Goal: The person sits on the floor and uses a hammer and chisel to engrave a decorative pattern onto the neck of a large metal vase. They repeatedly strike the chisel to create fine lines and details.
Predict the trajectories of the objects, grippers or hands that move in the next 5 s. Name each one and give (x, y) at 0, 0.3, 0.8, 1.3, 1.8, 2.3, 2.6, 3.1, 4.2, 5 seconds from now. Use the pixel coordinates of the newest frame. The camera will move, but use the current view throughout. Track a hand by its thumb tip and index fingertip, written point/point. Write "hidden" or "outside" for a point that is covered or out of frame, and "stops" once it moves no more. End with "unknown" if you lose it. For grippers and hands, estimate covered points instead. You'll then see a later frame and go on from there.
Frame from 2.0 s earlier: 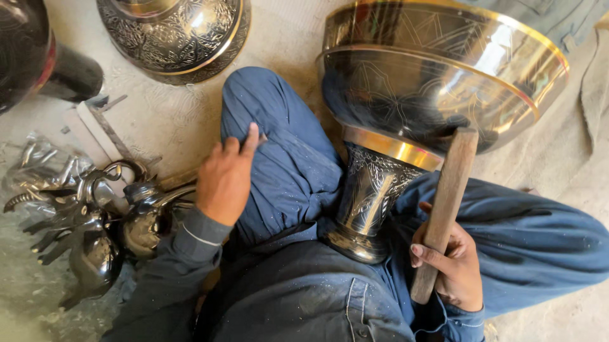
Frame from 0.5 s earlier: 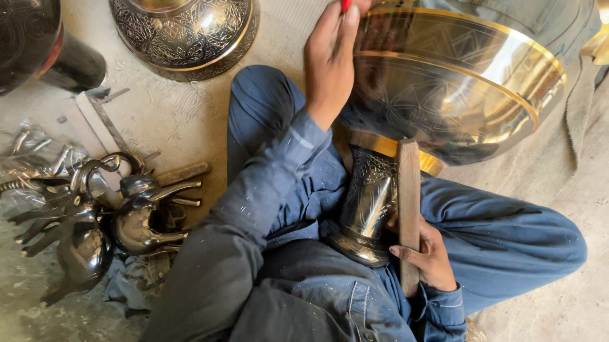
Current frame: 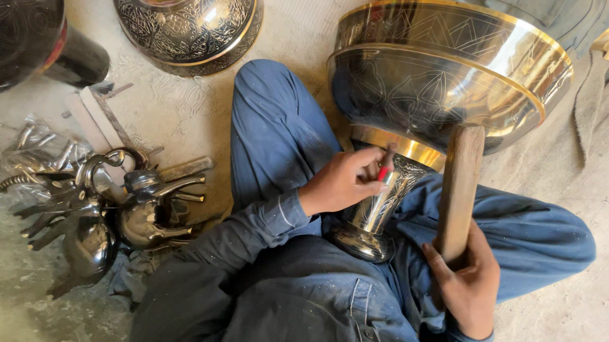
wooden mallet stick: (459, 201) (466, 194) (499, 205) (472, 212) (470, 196) (443, 161) (439, 176) (468, 174) (466, 168) (454, 193)
small chisel with red grip: (385, 169) (393, 175) (407, 178) (413, 189) (387, 173) (380, 175) (376, 179) (386, 174) (386, 175) (388, 180)
left hand: (385, 189)/(384, 174) (392, 192)/(399, 166) (399, 196)/(417, 168) (399, 206)/(419, 186) (392, 191)/(392, 168) (389, 190)/(382, 176) (386, 190)/(375, 178) (394, 188)/(390, 168) (396, 185)/(389, 170) (397, 188)/(387, 177)
right hand: (427, 246)/(455, 216) (448, 234)/(485, 203) (495, 259)/(523, 217) (477, 256)/(503, 218) (476, 234)/(497, 203) (499, 208)/(469, 163) (489, 213)/(453, 159) (519, 216)/(508, 168) (522, 208)/(494, 167) (513, 233)/(488, 189)

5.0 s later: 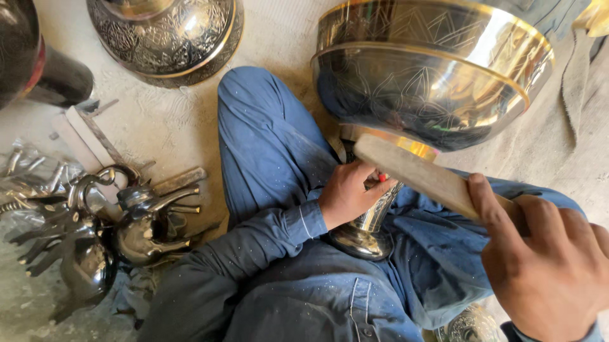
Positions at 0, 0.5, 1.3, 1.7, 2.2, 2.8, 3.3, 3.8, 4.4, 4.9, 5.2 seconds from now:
wooden mallet stick: (447, 186) (467, 182) (510, 213) (461, 203) (457, 192) (515, 220) (462, 207) (520, 202) (491, 216) (515, 221) (486, 215)
small chisel with red grip: (383, 177) (381, 166) (409, 184) (406, 183) (397, 171) (404, 181) (402, 165) (413, 173) (430, 189) stops
left hand: (391, 184)/(380, 174) (383, 177)/(383, 157) (393, 200)/(419, 178) (395, 195)/(419, 171) (392, 185)/(411, 158) (389, 196)/(415, 175) (401, 178)/(405, 159) (412, 186)/(419, 159) (413, 199)/(440, 186) (411, 198)/(437, 185) (410, 199)/(434, 180)
right hand: (508, 221)/(480, 180) (485, 221)/(504, 189) (478, 246)/(507, 226) (469, 245)/(491, 218) (481, 233)/(502, 204) (475, 238)/(499, 227) (440, 245)/(474, 213) (486, 242)/(535, 221) (477, 259)/(514, 232) (470, 259)/(508, 236) (474, 256)/(514, 234)

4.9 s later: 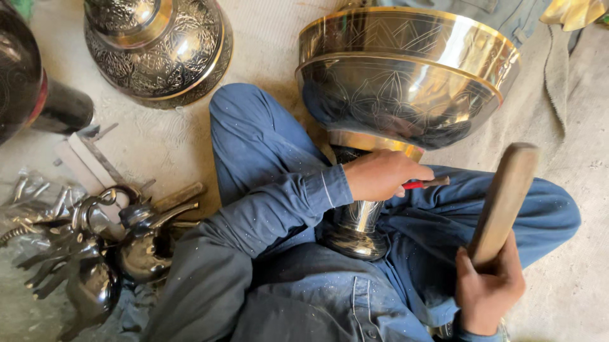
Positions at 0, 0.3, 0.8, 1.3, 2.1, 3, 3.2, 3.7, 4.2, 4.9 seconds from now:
wooden mallet stick: (502, 209) (474, 206) (504, 197) (464, 202) (458, 195) (485, 194) (485, 192) (476, 169) (456, 117) (366, 122)
small chisel with red grip: (418, 184) (414, 183) (413, 184) (411, 187) (404, 185) (399, 188) (398, 189) (353, 150) (361, 152) (345, 154)
left hand: (402, 195)/(424, 180) (400, 196)/(421, 176) (399, 199)/(417, 180) (397, 201)/(413, 183) (393, 201)/(405, 180) (386, 206)/(402, 185) (385, 208)/(395, 191) (360, 167)/(360, 147) (365, 168)/(364, 145) (358, 169)/(347, 158)
right hand: (464, 251)/(498, 225) (466, 247)/(502, 222) (467, 243)/(495, 215) (462, 245)/(490, 214) (461, 236)/(485, 210) (454, 236)/(480, 205) (455, 234)/(481, 206) (442, 214)/(478, 185) (460, 179)/(466, 132) (431, 140)/(387, 109)

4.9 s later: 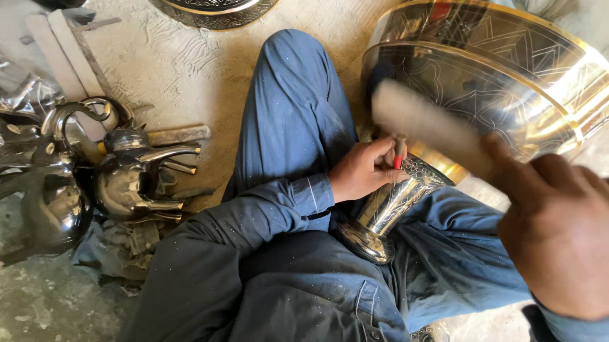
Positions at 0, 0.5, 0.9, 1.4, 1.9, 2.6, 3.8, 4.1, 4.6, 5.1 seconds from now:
wooden mallet stick: (462, 144) (466, 157) (464, 162) (464, 150) (458, 158) (466, 173) (463, 186) (472, 178) (478, 193) (445, 184)
small chisel with red grip: (398, 160) (398, 161) (405, 168) (404, 167) (402, 172) (409, 178) (408, 186) (410, 186) (388, 148) (400, 161)
left hand: (406, 180)/(399, 164) (405, 182)/(399, 167) (406, 184)/(402, 170) (404, 186)/(401, 172) (407, 189)/(401, 174) (410, 196)/(406, 181) (410, 199)/(406, 183) (409, 204)/(408, 184) (399, 167)/(396, 146) (411, 179)/(410, 156)
right hand: (530, 190)/(498, 143) (527, 198)/(496, 148) (522, 198)/(502, 152) (518, 202)/(503, 152) (521, 216)/(498, 167) (519, 226)/(503, 176) (520, 225)/(505, 188) (515, 231)/(513, 190) (436, 223)/(486, 197) (417, 218)/(448, 197)

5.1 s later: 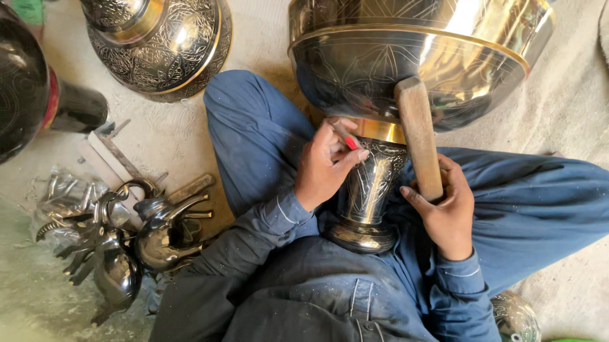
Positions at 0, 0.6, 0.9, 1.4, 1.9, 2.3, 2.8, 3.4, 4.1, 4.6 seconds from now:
wooden mallet stick: (420, 143) (476, 129) (452, 140) (496, 126) (480, 145) (518, 152) (516, 183) (483, 190) (482, 193) (470, 118)
small chisel with red grip: (348, 140) (375, 136) (386, 141) (393, 136) (399, 138) (401, 147) (402, 157) (403, 157) (406, 165) (377, 136)
left hand: (366, 154)/(357, 130) (384, 150)/(373, 121) (390, 154)/(385, 133) (395, 154)/(400, 118) (396, 156)/(404, 122) (396, 161)/(411, 130) (393, 176)/(424, 140) (392, 174)/(426, 139) (391, 180)/(426, 154) (379, 154)/(379, 115)
right hand: (403, 190)/(429, 155) (484, 184)/(518, 144) (513, 203)/(512, 152) (525, 205)/(533, 153) (528, 208)/(528, 159) (517, 223)/(537, 177) (486, 228)/(529, 201) (481, 235)/(513, 203) (486, 235)/(520, 211) (506, 186)/(515, 131)

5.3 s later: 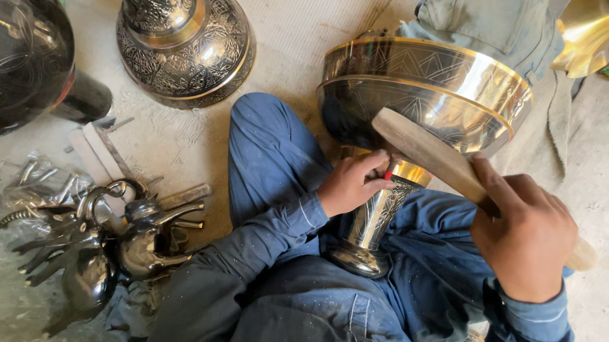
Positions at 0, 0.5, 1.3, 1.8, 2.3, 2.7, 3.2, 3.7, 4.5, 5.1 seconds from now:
wooden mallet stick: (462, 176) (479, 172) (495, 177) (481, 170) (451, 158) (441, 166) (429, 175) (437, 193) (478, 224) (491, 185)
small chisel with red grip: (389, 172) (396, 171) (404, 177) (389, 170) (385, 170) (379, 172) (373, 179) (375, 186) (420, 194) (396, 171)
left hand: (392, 185)/(387, 165) (397, 187)/(403, 157) (398, 191)/(412, 164) (391, 186)/(390, 158) (391, 184)/(386, 160) (389, 184)/(382, 165) (383, 190)/(372, 177) (386, 193)/(372, 185) (405, 200)/(426, 189) (397, 183)/(402, 153)
right hand: (492, 202)/(478, 157) (503, 216)/(516, 176) (504, 236)/(512, 191) (504, 219)/(519, 181) (514, 205)/(492, 159) (507, 203)/(473, 159) (486, 201)/(452, 165) (486, 217)/(451, 179) (489, 266)/(512, 239) (499, 226)/(525, 197)

